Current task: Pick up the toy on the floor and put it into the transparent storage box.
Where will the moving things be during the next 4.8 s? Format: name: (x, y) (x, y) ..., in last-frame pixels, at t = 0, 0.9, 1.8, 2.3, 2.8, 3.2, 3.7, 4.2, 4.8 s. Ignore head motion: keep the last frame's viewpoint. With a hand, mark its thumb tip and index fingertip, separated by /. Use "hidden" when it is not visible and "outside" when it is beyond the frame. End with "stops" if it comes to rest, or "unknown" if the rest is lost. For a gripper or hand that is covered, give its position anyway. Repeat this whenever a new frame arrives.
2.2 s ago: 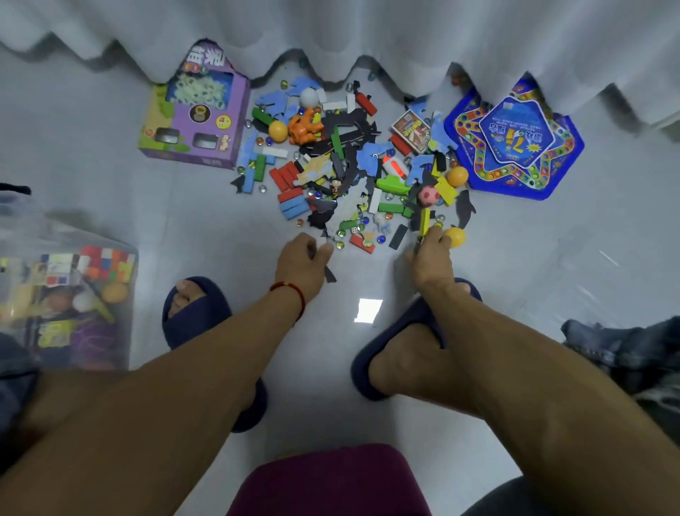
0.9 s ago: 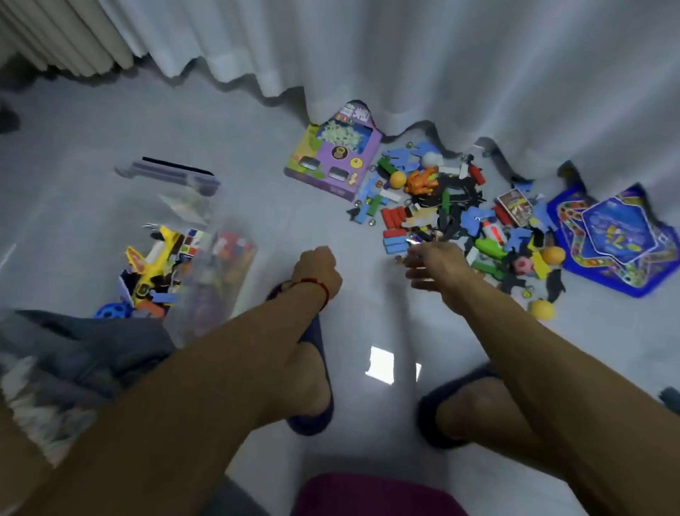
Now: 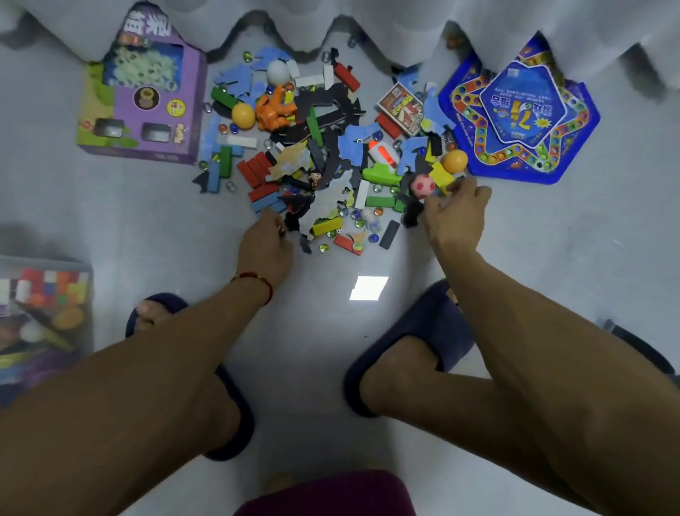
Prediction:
orange ball: (455, 162) (451, 153) outside hidden hidden hidden hidden hidden hidden
small pink soccer ball: (423, 187) (454, 164) hidden hidden hidden hidden hidden hidden hidden
orange toy tiger: (276, 109) (276, 109) (276, 109) (276, 109) (276, 109) (276, 96) (276, 73) outside outside
small card box: (402, 109) (402, 109) (402, 109) (402, 109) (402, 109) (392, 103) (406, 91) (76, 60) outside
left hand: (280, 240)/(278, 229) (331, 200)/(325, 189) outside (118, 236)/(129, 239) (280, 128)/(263, 95) (293, 115)/(288, 91) (296, 81)/(283, 65) outside outside
right hand: (435, 193)/(453, 185) (444, 166)/(458, 146) outside (276, 226)/(270, 232) (428, 123)/(438, 102) (385, 123)/(411, 94) (394, 112)/(418, 76) outside outside

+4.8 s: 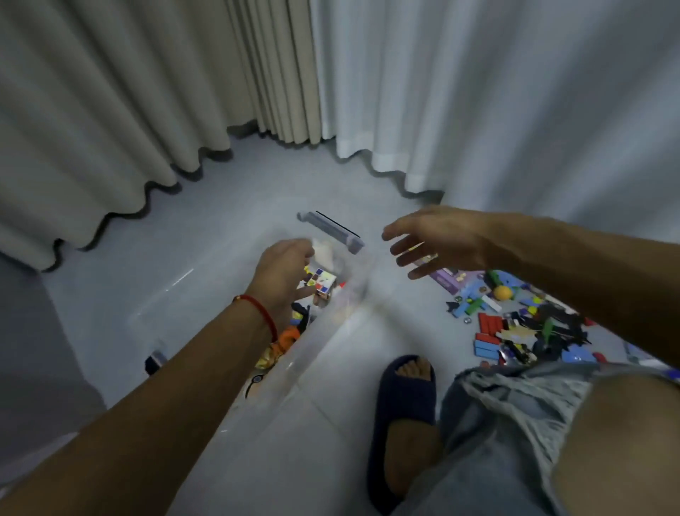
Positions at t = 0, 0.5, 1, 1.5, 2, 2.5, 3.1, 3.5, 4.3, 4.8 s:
small card box: (354, 278) (263, 294) stops
green, white and orange toy gun: (593, 387) (593, 387) (593, 387) (609, 376) (628, 312) (315, 274) hidden hidden hidden hidden
tan flat animal cutout: (518, 334) (518, 334) (525, 331) (531, 329) (543, 329) (269, 273) hidden hidden hidden hidden
bunch of red blocks: (490, 323) (490, 323) (490, 323) (490, 323) (490, 323) (490, 323) (490, 323) (490, 323) (504, 324) (513, 327)
bunch of blue and black cutouts: (577, 354) (577, 354) (577, 354) (577, 354) (577, 354) (577, 354) (577, 354) (577, 354) (565, 346) (582, 345)
left hand: (313, 250)/(314, 253) (531, 336)/(526, 340) (528, 353)/(539, 321) (530, 326)/(532, 321) (576, 308)/(587, 318) (297, 268)/(297, 261) (351, 257)/(356, 249) (535, 326)/(537, 324) (517, 338)/(511, 316) (522, 339)/(520, 320)
right hand: (386, 233)/(385, 244) outside/(678, 401) (581, 398)/(610, 367) (593, 385)/(619, 364) (614, 317)/(604, 307) (315, 257)/(301, 247) (409, 229)/(410, 236) outside (551, 348)/(573, 326) (589, 352)/(586, 335)

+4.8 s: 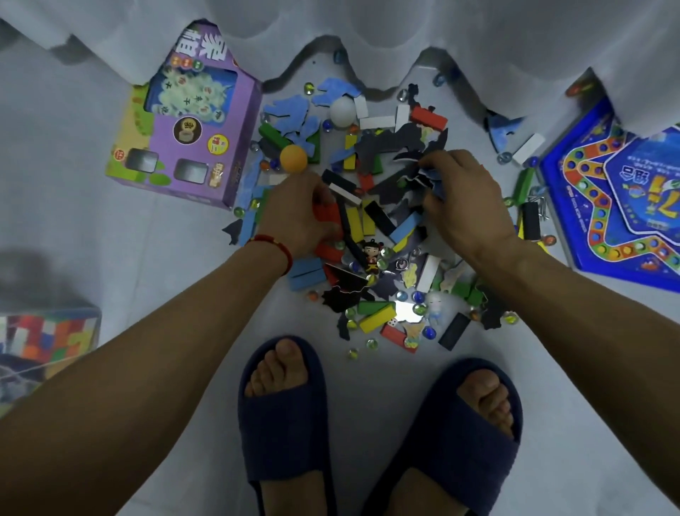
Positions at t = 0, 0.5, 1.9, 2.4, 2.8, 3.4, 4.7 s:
bunch of red blocks: (326, 213) (321, 189) hidden hidden hidden hidden hidden
bunch of blue and black cutouts: (425, 183) (469, 159) hidden hidden hidden hidden hidden
flat dolphin cutout: (566, 322) (566, 322) (566, 322) (566, 322) (566, 322) (567, 299) (480, 295)
pair of yellow blocks: (538, 264) (538, 264) (538, 264) (538, 264) (538, 264) (538, 264) (479, 259)
left hand: (340, 229)/(327, 200) (334, 198)/(331, 178) unknown
right hand: (434, 194)/(424, 165) (461, 157)/(464, 154) unknown

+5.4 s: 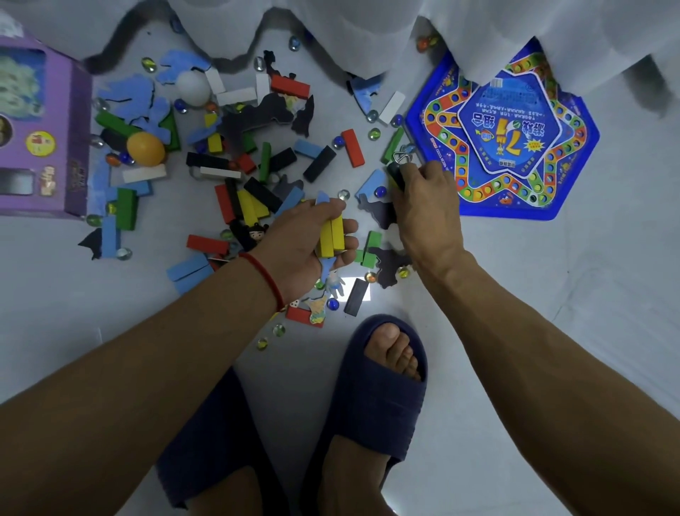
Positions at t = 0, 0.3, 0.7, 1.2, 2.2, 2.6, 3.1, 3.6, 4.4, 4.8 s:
flat dolphin cutout: (327, 259) (326, 258) (215, 296) hidden hidden hidden hidden hidden hidden hidden
pair of yellow blocks: (331, 236) (328, 233) (249, 268) hidden hidden hidden hidden hidden hidden hidden
black and yellow block pair: (395, 176) (410, 181) (274, 219) hidden hidden hidden hidden hidden hidden hidden
green block: (392, 146) (392, 146) (392, 146) (392, 146) (392, 146) (392, 146) (380, 150) (376, 154) (298, 235) (295, 236)
metal wire puzzle: (404, 156) (404, 156) (404, 156) (404, 156) (404, 156) hidden hidden hidden (315, 223) (304, 223)
left hand: (337, 206)/(346, 209) (331, 204)/(342, 207) (173, 220)/(265, 224) unknown
right hand: (405, 188)/(407, 167) (405, 184)/(405, 182) (276, 220)/(261, 240) unknown

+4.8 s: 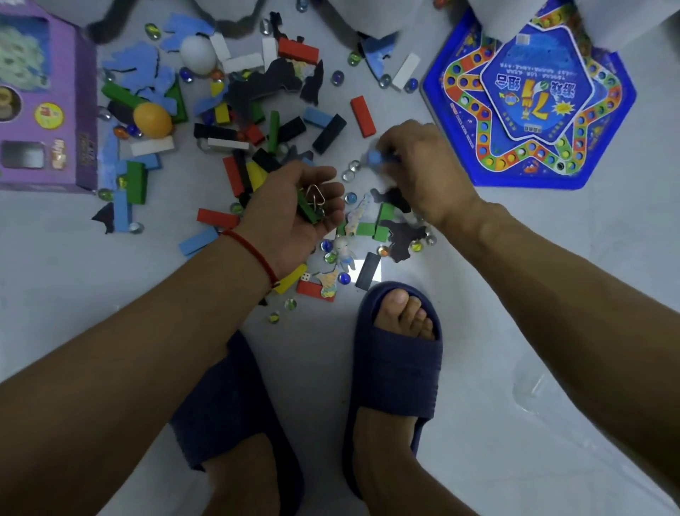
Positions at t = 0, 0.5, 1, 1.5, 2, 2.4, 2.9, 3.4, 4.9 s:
green block: (307, 207) (302, 211) (296, 222) outside hidden hidden hidden hidden hidden
metal wire puzzle: (316, 198) (309, 201) (303, 212) hidden hidden hidden hidden hidden hidden
light blue block: (378, 159) (398, 165) (418, 171) (78, 464) hidden hidden hidden hidden hidden
black flat animal cutout: (391, 198) (391, 198) (402, 169) hidden hidden hidden hidden hidden hidden
pink cutout with black back: (403, 238) (403, 238) (403, 238) (403, 238) (403, 238) (403, 238) (403, 238) (404, 234) (280, 338)
left hand: (318, 172)/(336, 176) (314, 176)/(332, 178) (308, 184)/(324, 185) unknown
right hand: (383, 164)/(384, 152) (414, 155)/(417, 167) (395, 184)/(410, 168) unknown

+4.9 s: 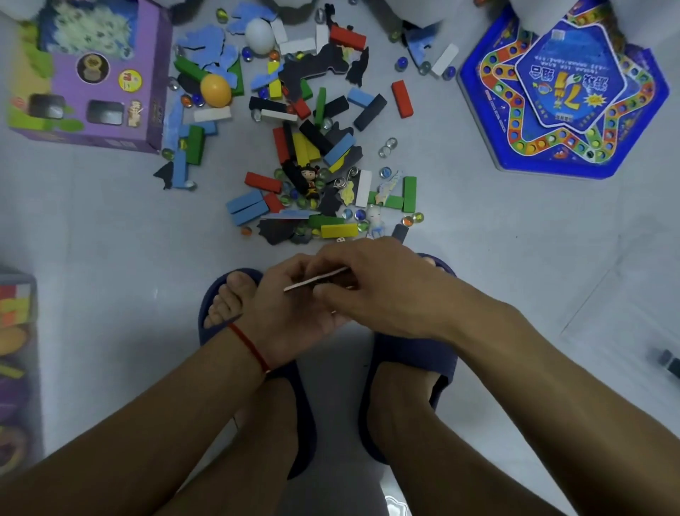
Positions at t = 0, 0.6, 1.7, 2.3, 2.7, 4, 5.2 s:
pink cutout with black back: (317, 280) (275, 271) (301, 271) (306, 264) (123, 297) hidden hidden
green block: (409, 194) (409, 194) (409, 194) (411, 190) (361, 188) hidden hidden
left hand: (325, 266)/(352, 267) (277, 243)/(292, 245) (297, 243)/(316, 253) (299, 234)/(318, 246) (76, 273)/(122, 258) (198, 258)/(194, 233) (244, 216)/(231, 189)
right hand: (316, 280)/(308, 275) (400, 213)/(416, 210) (374, 233)/(378, 260) (404, 177)/(425, 196) (325, 146)/(308, 174) (381, 217)/(382, 197) (301, 226)/(288, 199)

